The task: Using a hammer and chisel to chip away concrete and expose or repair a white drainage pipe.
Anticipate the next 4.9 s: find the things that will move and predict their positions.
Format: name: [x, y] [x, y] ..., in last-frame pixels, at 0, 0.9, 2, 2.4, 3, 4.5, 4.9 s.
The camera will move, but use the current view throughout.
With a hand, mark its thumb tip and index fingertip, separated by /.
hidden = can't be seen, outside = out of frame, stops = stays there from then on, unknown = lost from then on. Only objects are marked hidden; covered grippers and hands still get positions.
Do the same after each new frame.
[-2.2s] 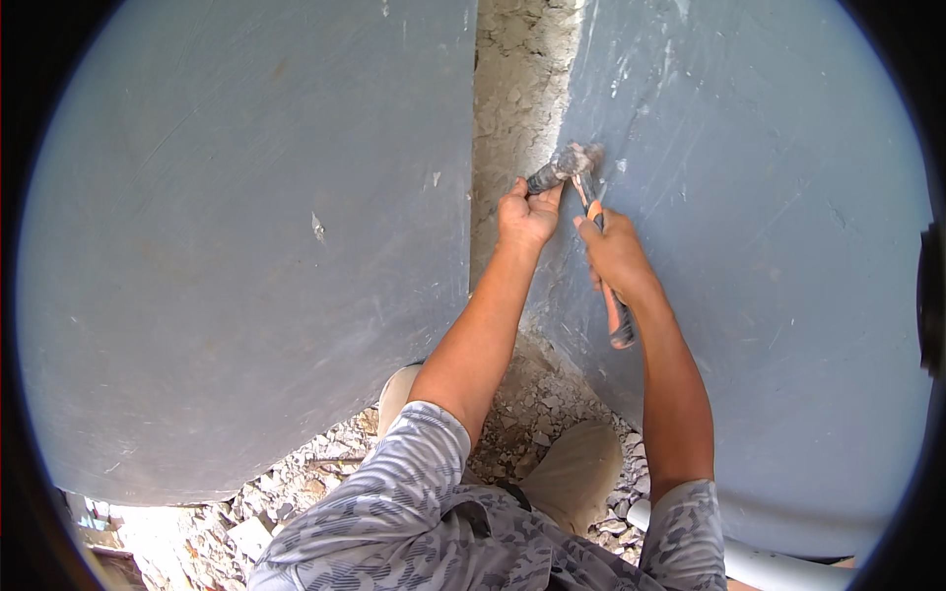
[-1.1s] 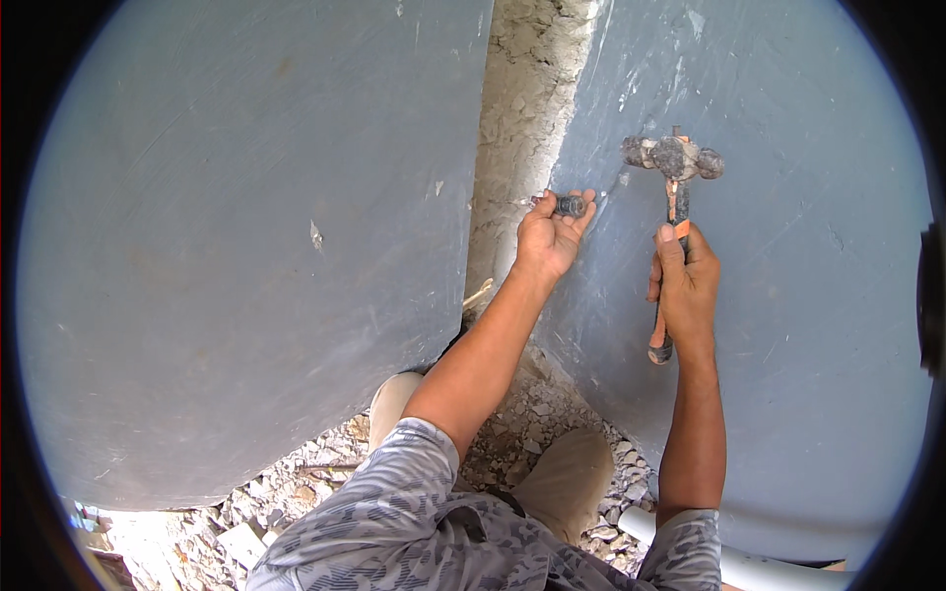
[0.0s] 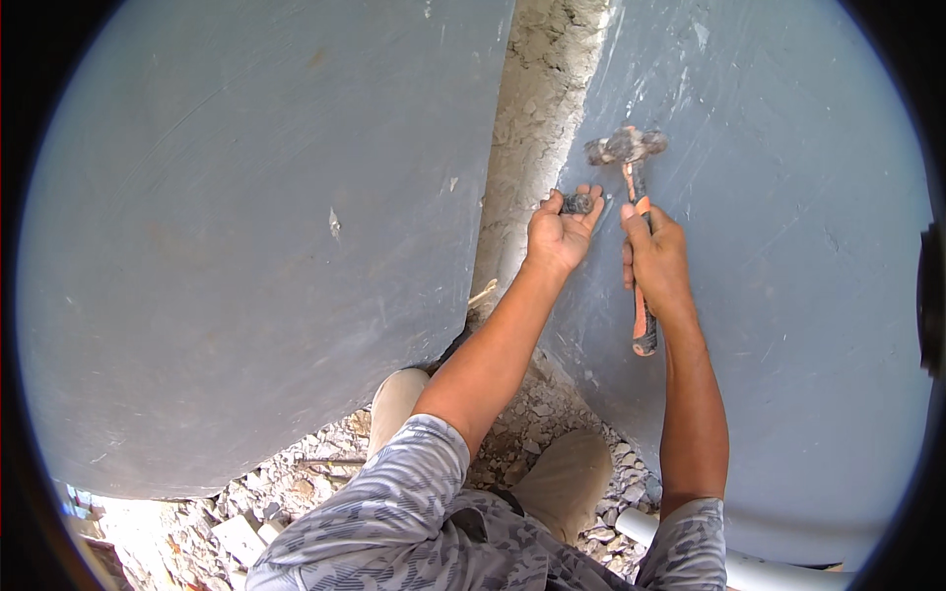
hammer with orange and black handle: [636, 185] [672, 165] [620, 149] [628, 281] [596, 359] [499, 334] [500, 343]
chisel with dark grip: [571, 204] [544, 188] [529, 172] [543, 274] [516, 290] [479, 281] [479, 280]
left hand: [547, 189]/[562, 186] [520, 180]/[547, 176] [504, 169]/[535, 160] [551, 257]/[557, 262] [516, 265]/[523, 275] [476, 256]/[488, 265] [472, 256]/[484, 264]
right hand: [623, 206]/[624, 231] [642, 191]/[638, 216] [609, 170]/[611, 190] [613, 304]/[612, 316] [585, 376]/[590, 372] [518, 353]/[525, 356] [510, 362]/[517, 361]

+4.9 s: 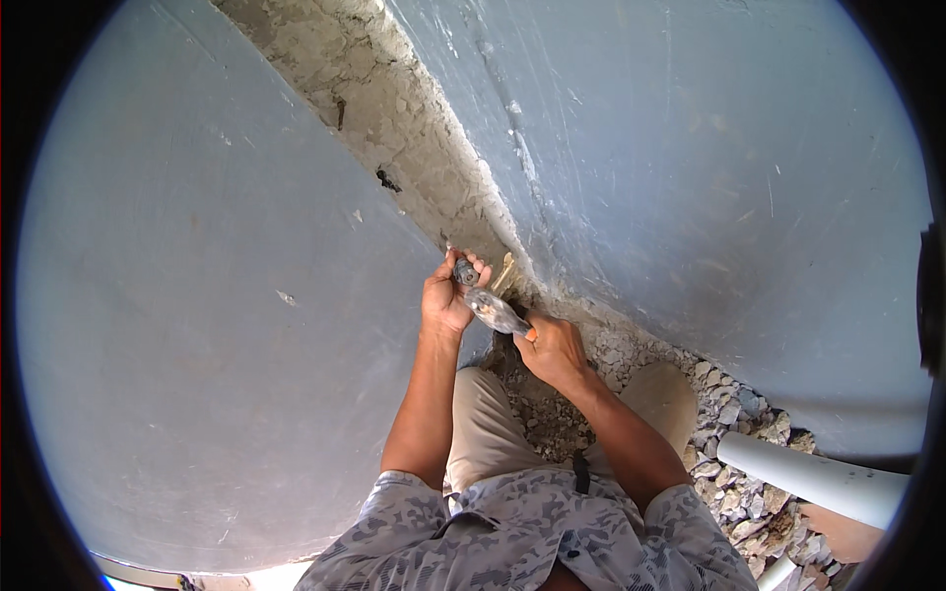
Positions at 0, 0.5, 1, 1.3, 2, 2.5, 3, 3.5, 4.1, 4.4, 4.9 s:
hammer with orange and black handle: [504, 318] [544, 331] [563, 316] [597, 358] [502, 300] [560, 310] [556, 359] [545, 313] [586, 256] [565, 129] [489, 174]
chisel with dark grip: [463, 269] [464, 292] [494, 284] [487, 277] [459, 265] [465, 265] [465, 269] [473, 296] [481, 235] [452, 209] [511, 247]
left hand: [446, 252]/[460, 253] [456, 270]/[470, 274] [477, 263]/[493, 269] [467, 254]/[485, 263] [450, 247]/[462, 252] [446, 244]/[465, 248] [448, 248]/[459, 252] [477, 287]/[487, 293] [456, 232]/[474, 220] [433, 220]/[443, 197] [488, 242]/[503, 233]
right hand: [521, 331]/[529, 327] [547, 352]/[558, 343] [557, 334]/[564, 327] [552, 336]/[558, 332] [510, 324]/[524, 319] [517, 311]/[530, 306] [516, 324]/[534, 323] [542, 333]/[558, 336] [579, 284]/[585, 279] [542, 184]/[549, 169] [484, 214]/[504, 211]

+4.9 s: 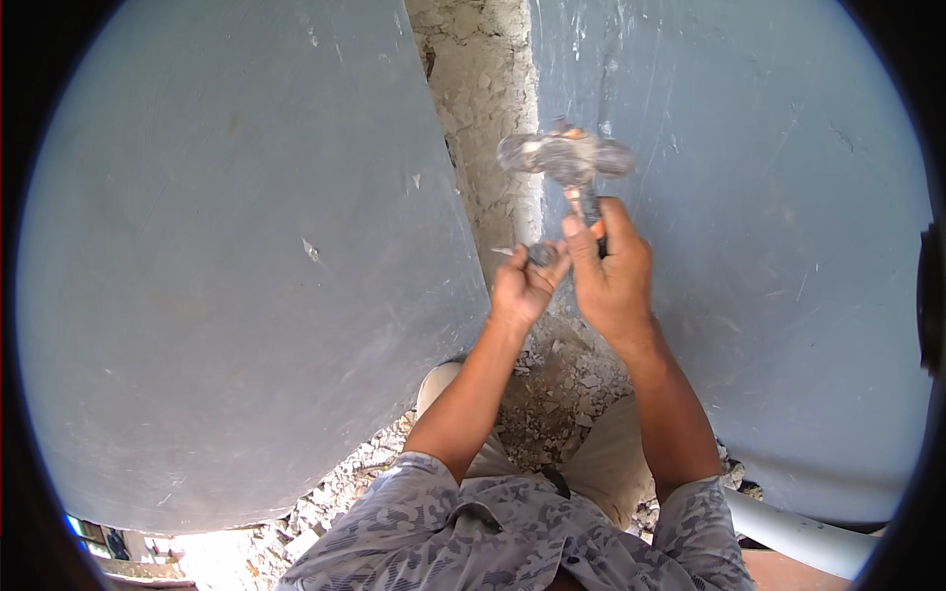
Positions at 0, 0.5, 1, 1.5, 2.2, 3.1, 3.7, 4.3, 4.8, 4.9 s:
hammer with orange and black handle: [579, 185] [643, 242] [723, 216] [720, 151] [592, 217] [635, 321] [643, 322] [555, 302] [607, 327] [611, 322]
chisel with dark grip: [535, 254] [528, 246] [528, 197] [525, 184] [516, 187] [530, 269] [533, 251] [498, 265] [513, 259] [511, 253]
left hand: [513, 243]/[532, 239] [517, 231]/[534, 231] [503, 189]/[522, 182] [499, 179]/[517, 169] [494, 184]/[512, 180] [536, 246]/[542, 259] [527, 219]/[532, 233] [500, 227]/[507, 238] [501, 236]/[517, 242] [497, 230]/[512, 236]
right hand: [565, 222]/[580, 225] [626, 266]/[632, 268] [678, 220]/[671, 228] [652, 157]/[652, 171] [583, 232]/[599, 248] [623, 331]/[623, 341] [613, 320]/[608, 326] [548, 317]/[553, 325] [592, 336]/[593, 342] [595, 334]/[596, 339]

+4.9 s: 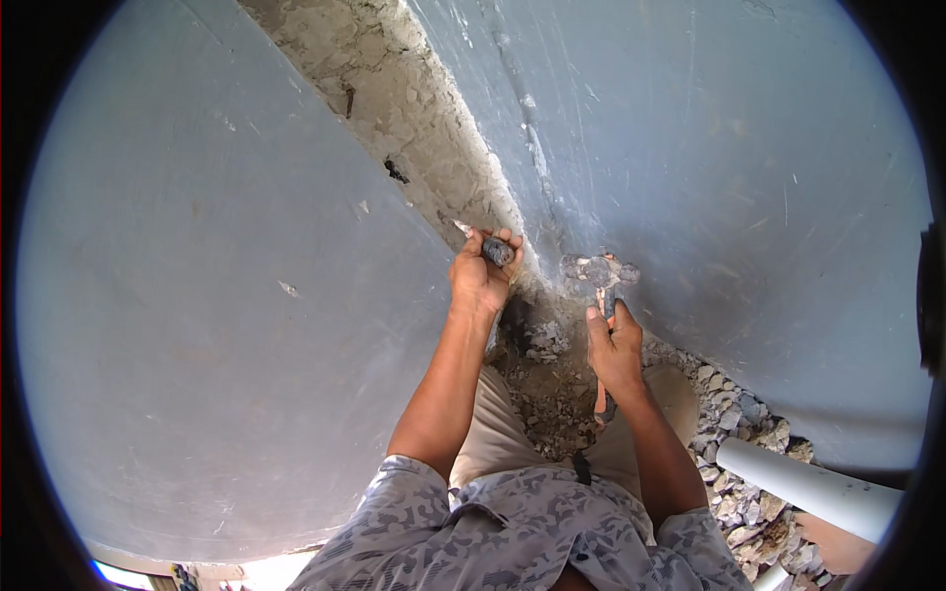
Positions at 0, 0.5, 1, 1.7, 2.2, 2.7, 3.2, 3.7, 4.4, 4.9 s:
hammer with orange and black handle: [605, 295] [590, 293] [599, 302] [481, 139] [460, 115] [436, 68] [427, 36] [434, 66] [458, 84] [506, 81]
chisel with dark grip: [491, 247] [447, 214] [436, 156] [443, 162] [431, 154] [420, 153] [414, 150] [422, 149] [421, 154] [432, 147]
left hand: [471, 228]/[488, 230] [444, 211]/[447, 191] [449, 172]/[428, 158] [461, 173]/[442, 156] [445, 168]/[431, 160] [437, 167]/[420, 155] [433, 167]/[416, 160] [433, 167]/[417, 160] [436, 169]/[421, 161] [450, 159]/[429, 150]
right hand: [589, 310]/[593, 316] [577, 305]/[582, 313] [594, 319]/[601, 309] [502, 167]/[507, 136] [479, 133]/[484, 117] [469, 112]/[468, 103] [455, 90]/[457, 80] [459, 96]/[456, 78] [493, 116]/[480, 105] [520, 111]/[530, 103]

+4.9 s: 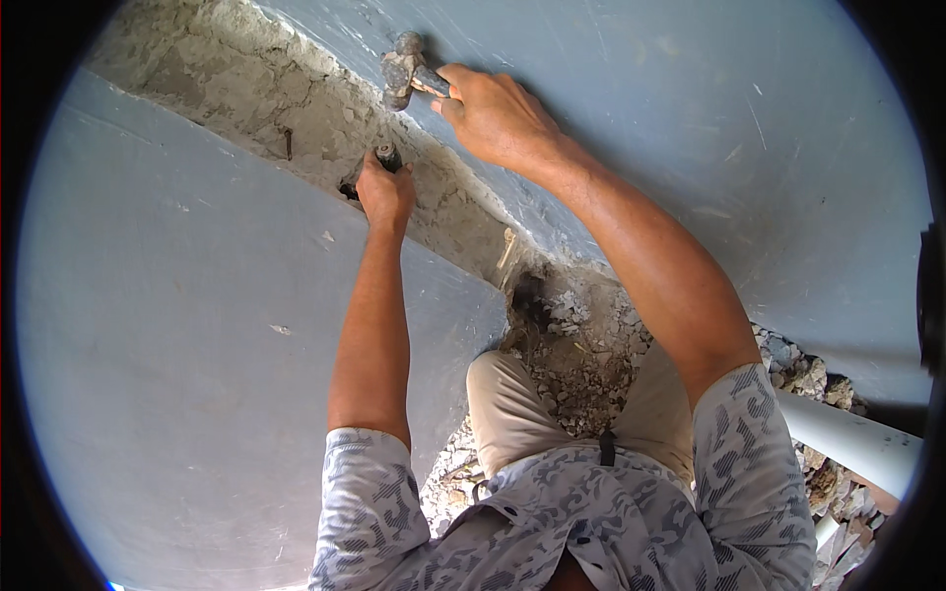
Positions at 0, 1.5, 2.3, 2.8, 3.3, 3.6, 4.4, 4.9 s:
hammer with orange and black handle: [420, 77] [411, 102] [413, 91] [430, 116] [406, 86] [416, 126] [378, 45] [415, 89]
chisel with dark grip: [386, 157] [406, 156] [402, 154] [410, 163] [413, 160] [410, 163] [396, 147] [395, 149]
left hand: [406, 163]/[384, 160] [422, 169]/[407, 160] [416, 164]/[406, 144] [435, 176]/[428, 155] [428, 173]/[415, 161] [429, 171]/[413, 161] [414, 157]/[401, 147] [413, 164]/[400, 152]
right hand: [441, 103]/[453, 90] [436, 125]/[455, 122] [437, 117]/[465, 116] [453, 137]/[473, 128] [431, 121]/[456, 113] [438, 135]/[458, 124] [403, 89]/[434, 87] [442, 123]/[462, 123]

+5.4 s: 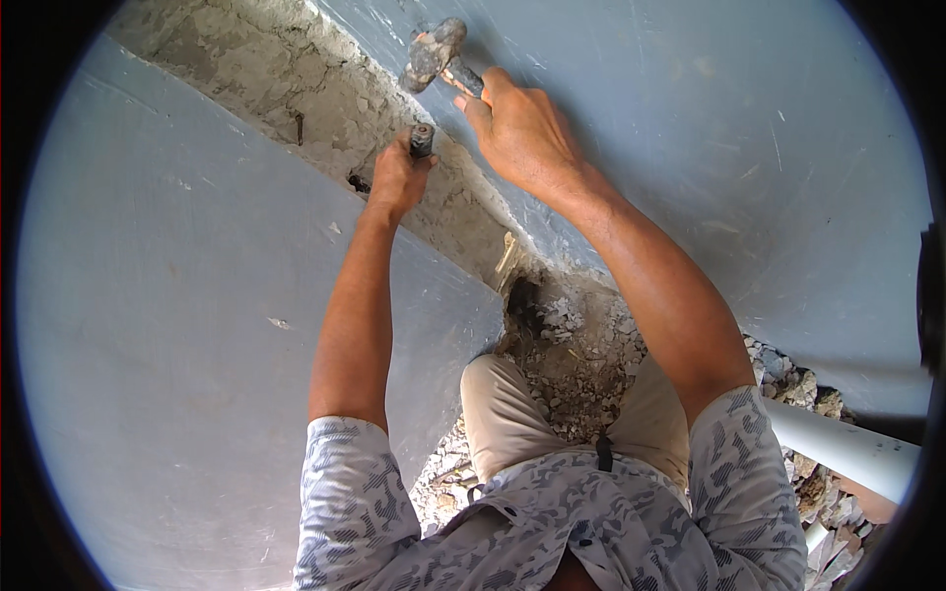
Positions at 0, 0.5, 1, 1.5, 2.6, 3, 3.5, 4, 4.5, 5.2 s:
hammer with orange and black handle: [449, 68] [445, 64] [436, 72] [422, 108] [458, 134] [455, 132] [453, 140] [444, 134] [492, 178] [655, 368]
chisel with dark grip: [420, 142] [423, 145] [432, 165] [411, 169] [437, 173] [436, 173] [431, 179] [423, 182] [426, 180] [498, 328]
left hand: [430, 158]/[419, 140] [435, 162]/[419, 151] [445, 181]/[432, 167] [430, 180]/[413, 176] [451, 184]/[433, 179] [450, 184]/[433, 180] [448, 191]/[429, 185] [442, 195]/[425, 191] [444, 198]/[427, 193] [522, 334]/[517, 325]
right hand: [471, 109]/[490, 108] [465, 100]/[487, 99] [458, 108]/[479, 108] [445, 135]/[464, 130] [470, 144]/[491, 142] [475, 157]/[485, 146] [470, 151]/[485, 141] [471, 155]/[479, 139] [509, 209]/[523, 207] [660, 389]/[665, 380]

